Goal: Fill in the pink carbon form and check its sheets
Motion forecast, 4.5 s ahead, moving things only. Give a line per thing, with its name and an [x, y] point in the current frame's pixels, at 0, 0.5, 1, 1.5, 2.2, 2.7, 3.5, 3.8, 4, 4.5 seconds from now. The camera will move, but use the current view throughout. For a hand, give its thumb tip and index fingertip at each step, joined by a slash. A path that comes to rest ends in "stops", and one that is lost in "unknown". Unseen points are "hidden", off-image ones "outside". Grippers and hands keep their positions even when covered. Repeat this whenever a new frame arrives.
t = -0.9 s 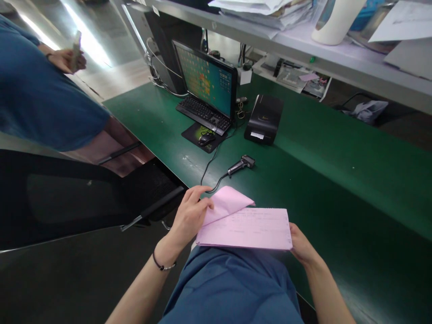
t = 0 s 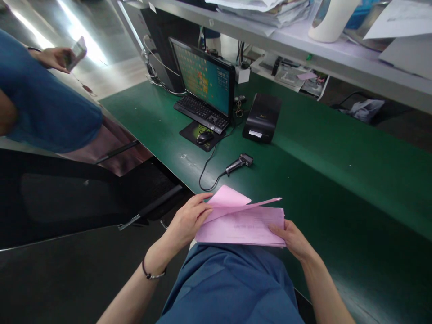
pink carbon form pad: [239, 223] [236, 222] [235, 222] [236, 223] [241, 232] [240, 234] [246, 232] [246, 234] stops
left hand: [211, 210]/[215, 210] [209, 203]/[208, 207] [211, 209]/[203, 216] [215, 213]/[214, 215] [222, 205]/[226, 186] [223, 222]/[224, 226] [236, 253]/[237, 236] [222, 245]/[225, 233] [212, 237]/[218, 232] [224, 249]/[221, 230]
right hand: [270, 226]/[263, 222] [268, 226]/[260, 219] [268, 227]/[260, 220] [267, 227]/[260, 221] [270, 236]/[261, 227] [270, 237]/[262, 230] [276, 243]/[268, 228] stops

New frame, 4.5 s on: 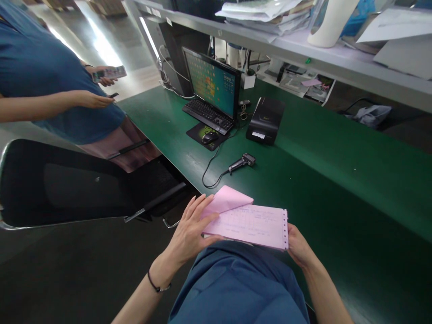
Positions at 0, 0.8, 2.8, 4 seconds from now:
left hand: [221, 233]/[220, 216] [220, 234]/[224, 227] [199, 207]/[198, 210] [210, 221]/[211, 211]
right hand: [271, 233]/[264, 220] [272, 230]/[264, 222] [270, 234]/[261, 230] [274, 230]/[267, 223]

